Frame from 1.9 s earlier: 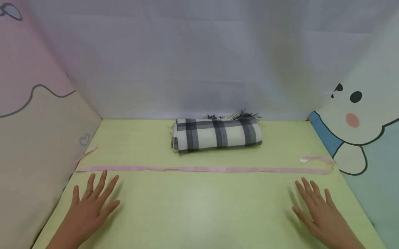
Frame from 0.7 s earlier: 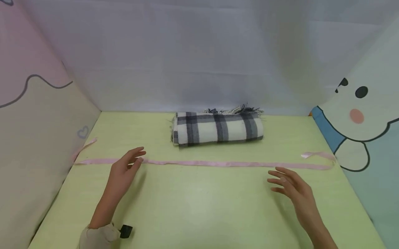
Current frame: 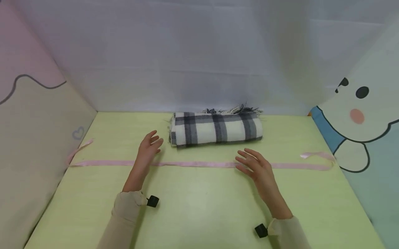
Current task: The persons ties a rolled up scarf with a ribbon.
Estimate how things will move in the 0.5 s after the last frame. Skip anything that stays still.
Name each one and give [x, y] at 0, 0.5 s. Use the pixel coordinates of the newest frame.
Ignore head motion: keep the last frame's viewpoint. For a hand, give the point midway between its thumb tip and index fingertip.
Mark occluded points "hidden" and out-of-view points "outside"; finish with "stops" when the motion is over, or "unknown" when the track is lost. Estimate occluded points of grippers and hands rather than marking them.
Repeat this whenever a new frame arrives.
left hand: [158, 134] [170, 126]
right hand: [245, 153] [230, 146]

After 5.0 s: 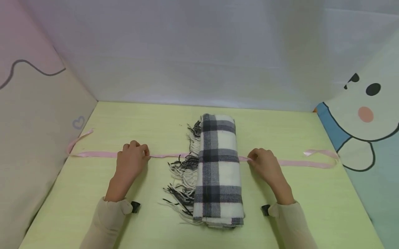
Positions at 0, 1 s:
left hand: [147, 157] [154, 138]
right hand: [248, 159] [261, 153]

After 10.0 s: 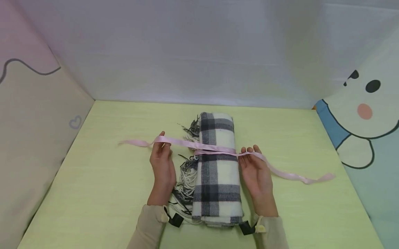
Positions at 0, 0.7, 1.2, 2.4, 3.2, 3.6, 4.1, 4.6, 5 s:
pink satin ribbon: [215, 149] [216, 151] [215, 152] [214, 145] [217, 144] [218, 144] [218, 144] [217, 143] [217, 140]
left hand: [166, 137] [179, 140] [201, 141] [215, 144] [216, 145] [212, 141] [209, 138] stops
right hand: [252, 151] [252, 141] [237, 140] [219, 149] [215, 139] [231, 131] [239, 129] [238, 132] [219, 140]

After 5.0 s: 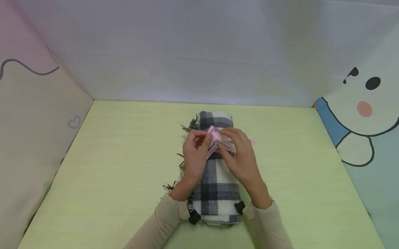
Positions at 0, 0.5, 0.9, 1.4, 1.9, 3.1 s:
pink satin ribbon: [216, 138] [216, 140] [218, 142] [221, 142] [222, 144] [219, 146]
left hand: [209, 135] [210, 135] [214, 138] [217, 134] [214, 143] [202, 141]
right hand: [218, 138] [219, 142] [219, 141] [229, 139] [239, 136] [237, 145]

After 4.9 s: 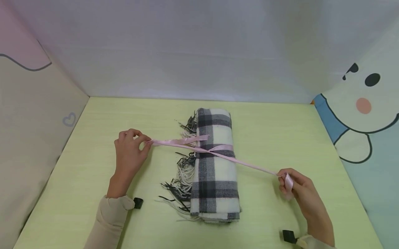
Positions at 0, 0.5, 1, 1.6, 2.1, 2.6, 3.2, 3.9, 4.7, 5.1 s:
pink satin ribbon: [210, 151] [210, 150] [209, 150] [209, 151] [208, 150] [210, 149] [213, 144] [217, 150] [217, 152] [217, 156]
left hand: [149, 142] [152, 143] [191, 148] [207, 152] [207, 152] [204, 150] [188, 144] [199, 147] [210, 151] [203, 155]
right hand: [280, 176] [277, 173] [266, 158] [210, 150] [210, 152] [216, 150] [227, 147] [222, 150] [221, 150] [228, 159]

